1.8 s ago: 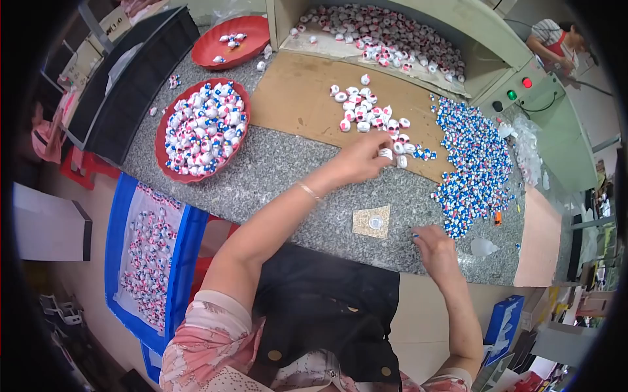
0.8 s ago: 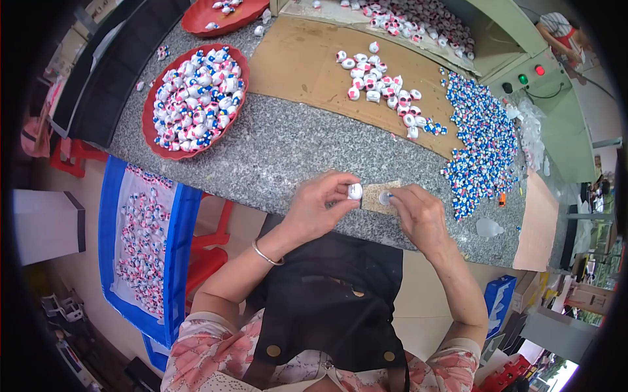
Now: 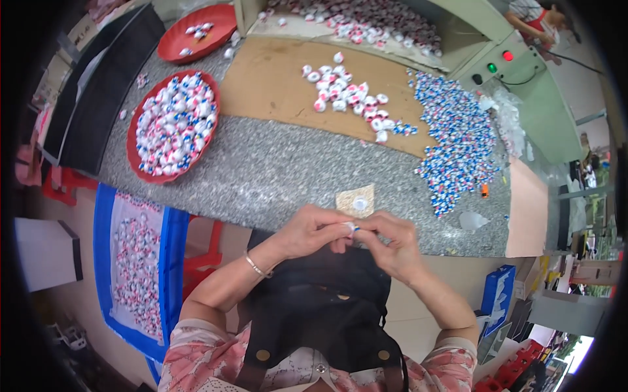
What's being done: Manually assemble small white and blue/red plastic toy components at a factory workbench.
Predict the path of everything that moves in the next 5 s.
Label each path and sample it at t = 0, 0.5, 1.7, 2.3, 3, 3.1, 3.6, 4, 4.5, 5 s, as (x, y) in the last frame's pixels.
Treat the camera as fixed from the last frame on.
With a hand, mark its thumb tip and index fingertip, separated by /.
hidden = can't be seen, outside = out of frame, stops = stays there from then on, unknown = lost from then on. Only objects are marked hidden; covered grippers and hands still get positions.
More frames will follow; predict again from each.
white and pink toy head: (320, 106) (320, 106) (299, 204) (323, 202) (353, 218) (352, 220) (341, 217) hidden hidden hidden
small blue toy body: hidden hidden (381, 207) (362, 201) (365, 216) (365, 220) (349, 219) hidden hidden hidden
white and pink toy head: (307, 71) (307, 71) (307, 71) (307, 71) (307, 71) (307, 71) (307, 71) (307, 71) (297, 73) (296, 99)
left hand: (348, 230)/(359, 225) (168, 122)/(165, 100) (302, 216)/(305, 194) (326, 216)/(329, 194) (349, 222)/(356, 207) (349, 224)/(358, 211) (334, 214)/(347, 206) (170, 125)/(170, 103) (292, 78)/(302, 71) (285, 97)/(292, 89)
right hand: (356, 234)/(354, 227) (421, 176)/(419, 170) (388, 209)/(387, 201) (368, 206)/(365, 200) (367, 220)/(364, 211) (366, 224)/(364, 214) (365, 226)/(361, 211) (424, 214)/(418, 206) (396, 214)/(398, 210) (390, 208)/(391, 206)

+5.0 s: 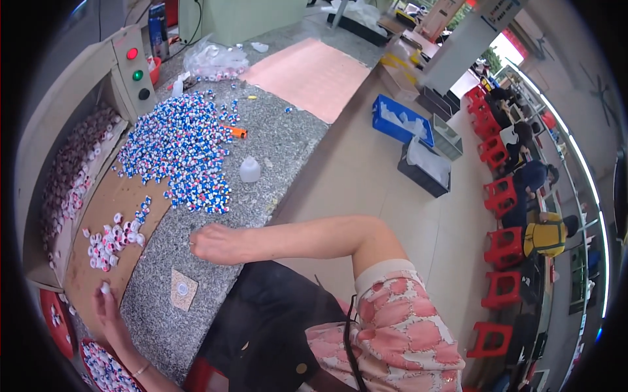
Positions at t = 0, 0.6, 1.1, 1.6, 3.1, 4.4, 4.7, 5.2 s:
white and pink toy head: (105, 288) (161, 331) (182, 330) (182, 315) hidden hidden hidden hidden
white and pink toy head: (136, 244) (136, 244) (136, 244) (136, 244) (136, 244) (156, 316) (173, 330) (174, 324)
small blue toy body: hidden hidden hidden hidden hidden (209, 251) (187, 283) (184, 284)
left hand: (104, 294)/(101, 282) (166, 333)/(157, 322) (189, 332)/(179, 317) (193, 317)/(178, 306) (106, 382)/(94, 376) (171, 318)/(157, 304) (190, 327)/(172, 317) (190, 321)/(172, 313)
right hand: (207, 251)/(207, 248) (202, 259)/(202, 257) (193, 276)/(187, 276) (189, 279)/(185, 281) (202, 201)/(199, 203) (213, 253)/(208, 249) (193, 280)/(187, 281) (189, 280)/(185, 280)

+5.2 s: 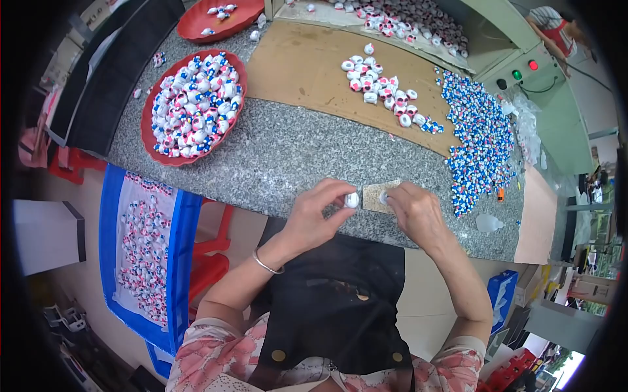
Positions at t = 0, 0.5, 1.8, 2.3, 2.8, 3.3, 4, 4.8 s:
white and pink toy head: (351, 200) (379, 214) hidden hidden hidden hidden hidden hidden
small blue toy body: (387, 196) (389, 211) hidden hidden hidden hidden hidden hidden
white and pink toy head: (355, 85) (355, 85) hidden hidden hidden (343, 193) (345, 198) (376, 222)
small blue toy body: hidden hidden hidden (437, 207) hidden hidden (386, 197) (383, 222)
left hand: (350, 211)/(355, 191) (373, 220)/(385, 201) (180, 117)/(173, 103) (345, 94)/(345, 83) (355, 137)/(361, 131) (337, 196)/(345, 184) (346, 211)/(349, 188) (373, 224)/(384, 214)
right hand: (393, 200)/(392, 197) (392, 216)/(389, 209) (453, 213)/(460, 202) (439, 211)/(440, 205) (448, 206)/(448, 200) (440, 203)/(440, 197) (394, 201)/(392, 196) (390, 224)/(387, 217)

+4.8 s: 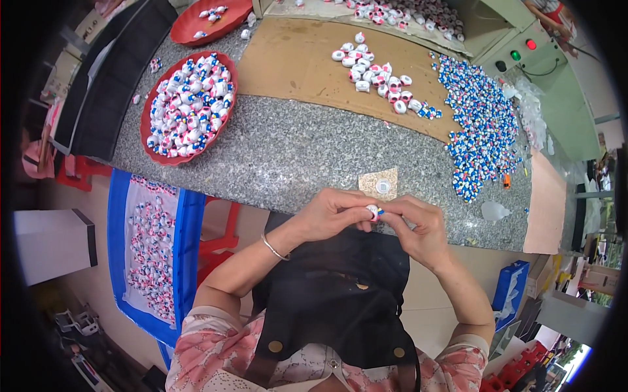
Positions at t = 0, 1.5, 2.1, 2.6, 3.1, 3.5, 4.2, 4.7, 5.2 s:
white and pink toy head: (362, 86) (364, 79) (336, 190) (343, 189) (372, 208) (376, 210) (170, 77) hidden hidden
small blue toy body: hidden (433, 193) (392, 191) (383, 186) (384, 207) (383, 211) hidden hidden hidden
white and pink toy head: (338, 55) (338, 55) (338, 55) (338, 55) (338, 55) (338, 55) (338, 55) (337, 58) (327, 185)
small blue toy body: hidden hidden hidden hidden hidden hidden hidden (421, 199) (411, 192)
left hand: (370, 214)/(381, 204) (368, 100)/(359, 92) (336, 201)/(343, 180) (345, 201)/(348, 181) (369, 215)/(381, 197) (373, 211)/(384, 209) (173, 97)/(178, 76) (336, 64)/(340, 52) (330, 195)/(336, 174)
right hand: (386, 214)/(382, 206) (438, 196)/(435, 187) (400, 196)/(397, 189) (391, 189)/(388, 184) (387, 211)/(384, 202) (383, 217)/(380, 206) (456, 200)/(454, 189) (425, 204)/(422, 193) (415, 199)/(412, 189)

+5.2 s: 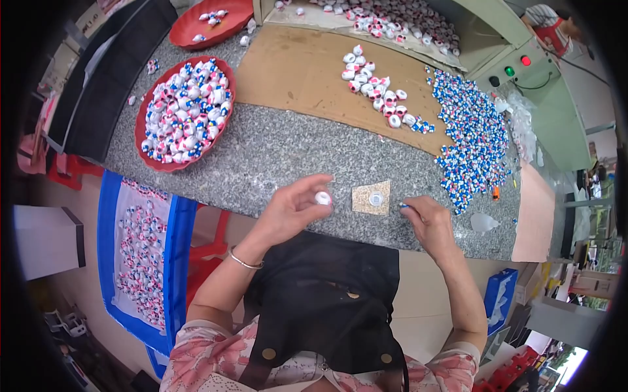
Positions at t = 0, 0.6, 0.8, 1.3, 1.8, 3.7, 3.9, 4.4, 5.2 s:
white and pink toy head: (323, 198) (338, 203) (353, 205) (369, 217) (353, 210) hidden hidden hidden hidden
small blue toy body: (403, 205) (378, 199) (380, 198) (379, 216) (359, 211) hidden hidden hidden hidden
white and pink toy head: hidden hidden hidden hidden hidden (326, 199) (326, 200) (361, 206) (361, 215)
small blue toy body: hidden hidden hidden hidden hidden (379, 196) (378, 199) (382, 204) (371, 212)
left hand: (324, 207)/(331, 187) (338, 217)/(343, 195) (352, 215)/(356, 198) (364, 221)/(375, 207) (339, 207)/(349, 202) (327, 209)/(336, 186) (328, 212)/(336, 192) (361, 215)/(366, 197) (359, 208)/(374, 212)
right hand: (407, 211)/(405, 202) (387, 203)/(381, 197) (386, 202)/(383, 196) (385, 217)/(382, 211) (389, 225)/(391, 211) (386, 201)/(385, 197) (383, 202)/(382, 199) (383, 210)/(380, 204) (372, 219)/(370, 214)

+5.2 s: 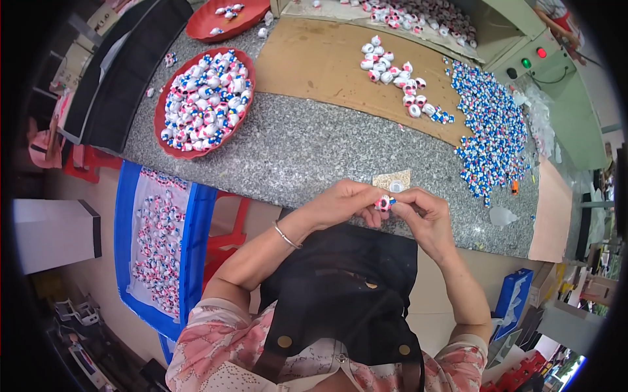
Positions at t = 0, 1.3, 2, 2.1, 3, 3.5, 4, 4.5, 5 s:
white and pink toy head: (414, 111) hidden (355, 168) (351, 182) (383, 194) (387, 212) (381, 187) (202, 35) hidden
small blue toy body: hidden (437, 193) (427, 202) (413, 197) (399, 194) (394, 209) (392, 189) hidden hidden
left hand: (380, 196)/(394, 201) (409, 118)/(418, 115) (355, 174)/(365, 160) (350, 192)/(361, 171) (379, 204)/(387, 187) (383, 210)/(397, 207) (382, 195)/(394, 184) (207, 40)/(204, 36) (161, 57)/(153, 51)
right hand: (393, 208)/(391, 202) (440, 200)/(439, 192) (431, 206)/(431, 199) (417, 200)/(417, 194) (402, 197)/(399, 192) (395, 215)/(392, 209) (391, 198)/(387, 183) (464, 217)/(465, 207) (461, 183)/(462, 175)

